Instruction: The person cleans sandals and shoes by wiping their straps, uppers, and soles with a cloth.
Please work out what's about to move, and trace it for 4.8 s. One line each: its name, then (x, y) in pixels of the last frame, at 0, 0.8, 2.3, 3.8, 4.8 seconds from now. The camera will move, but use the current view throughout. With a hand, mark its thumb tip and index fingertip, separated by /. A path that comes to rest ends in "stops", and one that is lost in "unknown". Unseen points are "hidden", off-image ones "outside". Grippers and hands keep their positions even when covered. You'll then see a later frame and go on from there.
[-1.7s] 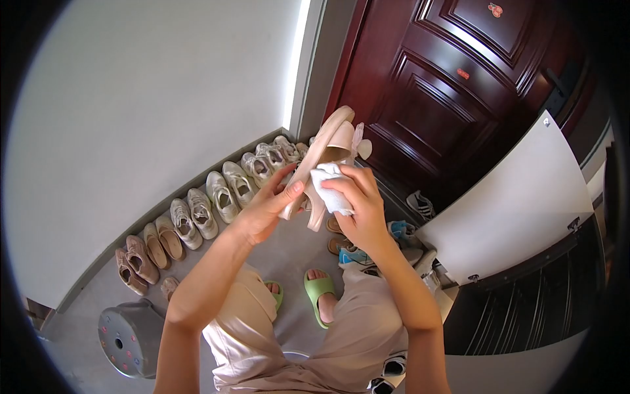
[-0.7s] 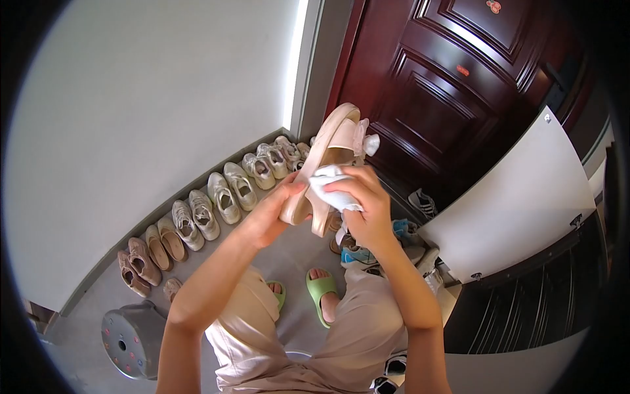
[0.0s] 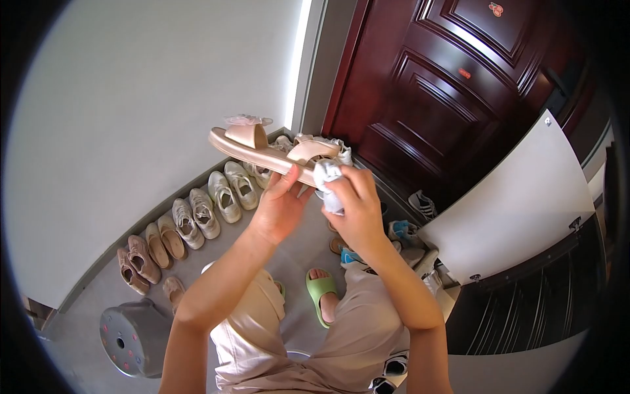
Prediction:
pale pink sandal with bow: (273, 155) (272, 156) (285, 171) (305, 164) (319, 165)
white cloth: (330, 184) (340, 176) (334, 195) (328, 201) (312, 203)
left hand: (294, 165)/(299, 151) (282, 162)/(294, 153) (276, 179)/(300, 161) (315, 215)/(316, 180) (312, 224)/(319, 185)
right hand: (331, 203)/(331, 181) (344, 191)/(341, 164) (327, 202)/(327, 191) (319, 209)/(321, 191) (319, 221)/(302, 203)

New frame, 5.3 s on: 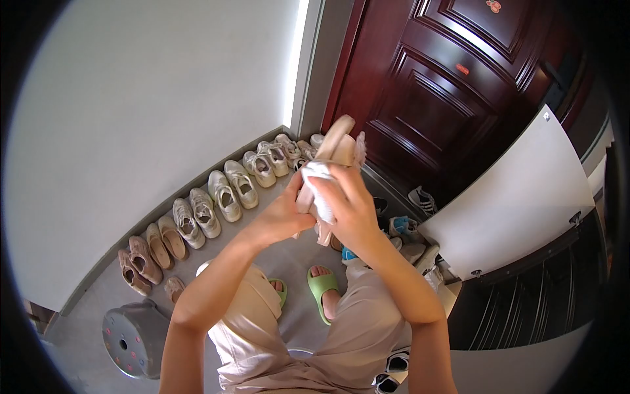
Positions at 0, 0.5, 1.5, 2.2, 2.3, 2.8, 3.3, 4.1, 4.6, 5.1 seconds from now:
pale pink sandal with bow: (330, 163) (325, 173) (337, 188) (333, 177) (316, 164) (188, 270) (198, 286) stops
white cloth: (319, 189) (347, 179) (378, 161) (386, 173) (389, 170) (284, 203) (270, 217) (369, 195) (364, 230) (364, 214)
cream perforated sneaker: hidden hidden (361, 221) (361, 221) (361, 221) (361, 221) (361, 221) (361, 221) (359, 209) (343, 208)
left hand: (317, 222)/(310, 176) (308, 221)/(301, 160) (306, 226)/(316, 167) (307, 223)/(307, 166) (297, 210)/(290, 163) (190, 285)/(190, 271) (205, 298)/(200, 293) (261, 226)/(264, 220) (349, 225)/(351, 222) (348, 207)/(346, 201)
right hand: (322, 203)/(313, 179) (346, 188)/(341, 173) (379, 172)/(380, 146) (392, 177)/(389, 158) (392, 174)/(391, 156) (292, 205)/(275, 193) (278, 218)/(262, 211) (369, 196)/(375, 186) (365, 224)/(368, 221) (361, 216)/(358, 212)

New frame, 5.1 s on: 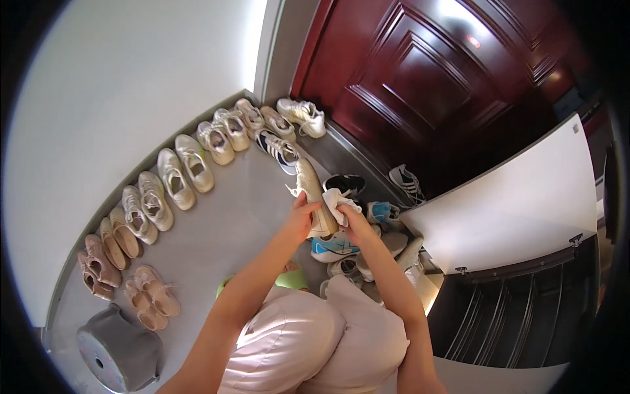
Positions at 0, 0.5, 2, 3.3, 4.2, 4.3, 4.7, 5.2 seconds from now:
white cloth: (339, 206) (336, 244) (394, 204) (310, 256) (380, 221) (349, 232) (300, 273) (261, 288)
cream perforated sneaker: (312, 197) (232, 200) (307, 184) (258, 200) (259, 228) (252, 225) (241, 236) (282, 220)
left hand: (319, 199)/(317, 189) (179, 243)/(210, 198) (270, 207)/(305, 171) (219, 203)/(262, 176) (303, 249)/(303, 217) (304, 248)/(305, 222) (293, 252)/(286, 216) (191, 210)/(292, 214)
right hand: (336, 209)/(331, 203) (343, 258)/(330, 228) (372, 212)/(412, 186) (314, 254)/(299, 244) (373, 223)/(383, 197) (350, 232)/(349, 211) (305, 269)/(288, 267) (270, 286)/(241, 283)

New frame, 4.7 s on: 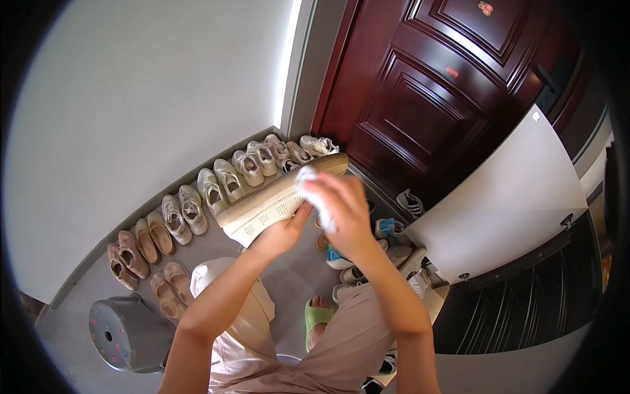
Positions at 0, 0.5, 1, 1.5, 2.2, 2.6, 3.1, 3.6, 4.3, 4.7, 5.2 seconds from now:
white cloth: (313, 195) (291, 210) (339, 171) (318, 186) (342, 175) (313, 188) (338, 169) (351, 166) (360, 164) (354, 166) (334, 181)
cream perforated sneaker: (279, 200) (304, 186) (292, 193) (290, 182) (280, 180) (276, 193) (278, 195) (286, 193) (300, 179) (307, 180) (303, 183)
left hand: (310, 206)/(307, 185) (255, 172)/(310, 180) (283, 178)/(314, 175) (285, 176)/(309, 166) (288, 181)/(292, 161) (304, 199)/(304, 182) (309, 201)/(308, 184) (312, 203)/(313, 187) (293, 183)/(302, 170) (277, 173)/(303, 167) (288, 180)/(305, 169)
right hand: (316, 201)/(307, 182) (296, 215)/(282, 200) (341, 177)/(338, 153) (322, 187)/(313, 165) (336, 171)/(347, 145) (314, 187)/(308, 167) (340, 171)/(337, 149) (349, 171)/(348, 145) (358, 162)/(361, 139) (351, 169)/(353, 144) (333, 185)/(329, 159)

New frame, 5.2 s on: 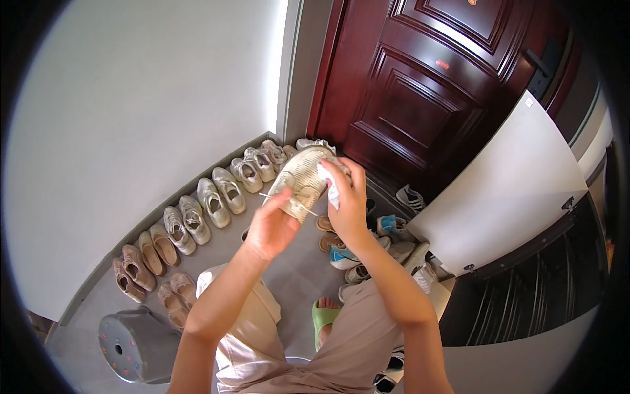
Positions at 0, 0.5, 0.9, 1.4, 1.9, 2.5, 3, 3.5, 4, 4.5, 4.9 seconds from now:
white cloth: (330, 182) (325, 183) (297, 202) (299, 209) (279, 232) (332, 187) (350, 177) (329, 201) (293, 229) (283, 245) (281, 254)
cream perforated sneaker: (299, 186) (298, 190) (301, 183) (296, 183) (290, 182) (284, 186) (307, 199) (309, 197) (300, 179) (286, 173) (276, 174)
left hand: (284, 185)/(300, 172) (278, 175)/(304, 173) (264, 176)/(297, 174) (258, 174)/(292, 167) (253, 173)/(292, 171) (300, 210)/(302, 185) (292, 187)/(306, 188) (285, 180)/(317, 188) (254, 171)/(301, 167) (246, 167)/(286, 155) (233, 166)/(269, 153)
right hand: (330, 187)/(324, 161) (323, 180)/(324, 160) (301, 208)/(290, 194) (310, 206)/(296, 193) (288, 236)/(270, 226) (337, 188)/(335, 167) (346, 181)/(347, 157) (329, 200)/(322, 177) (293, 228)/(281, 216) (291, 245)/(274, 232) (285, 257)/(272, 234)

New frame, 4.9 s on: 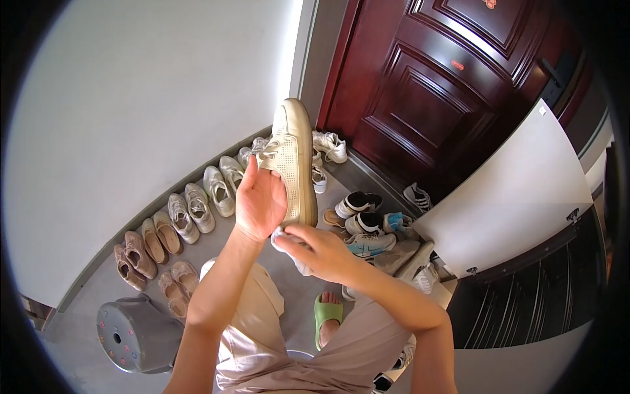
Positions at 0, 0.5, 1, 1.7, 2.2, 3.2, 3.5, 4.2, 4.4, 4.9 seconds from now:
white cloth: (290, 248) (301, 239) (330, 222) (347, 194) (328, 202) (331, 196) (313, 211) (313, 212) (336, 189) (322, 213)
cream perforated sneaker: (291, 165) (283, 163) (294, 169) (290, 193) (278, 193) (304, 187) (315, 183) (311, 187) (312, 194) (311, 187)
left hand: (246, 155)/(285, 143) (245, 156)/(276, 143) (279, 160)/(298, 156) (306, 179)/(320, 181) (293, 174)/(311, 185) (277, 170)/(307, 170) (290, 177)/(320, 180) (288, 173)/(317, 173) (291, 176)/(311, 173) (287, 172)/(309, 167)
right hand: (295, 252)/(283, 227) (305, 238)/(291, 225) (325, 202)/(324, 191) (338, 194)/(343, 170) (323, 206)/(317, 182) (328, 201)/(324, 176) (312, 212)/(302, 189) (310, 212)/(298, 193) (333, 196)/(340, 165) (321, 219)/(315, 196)

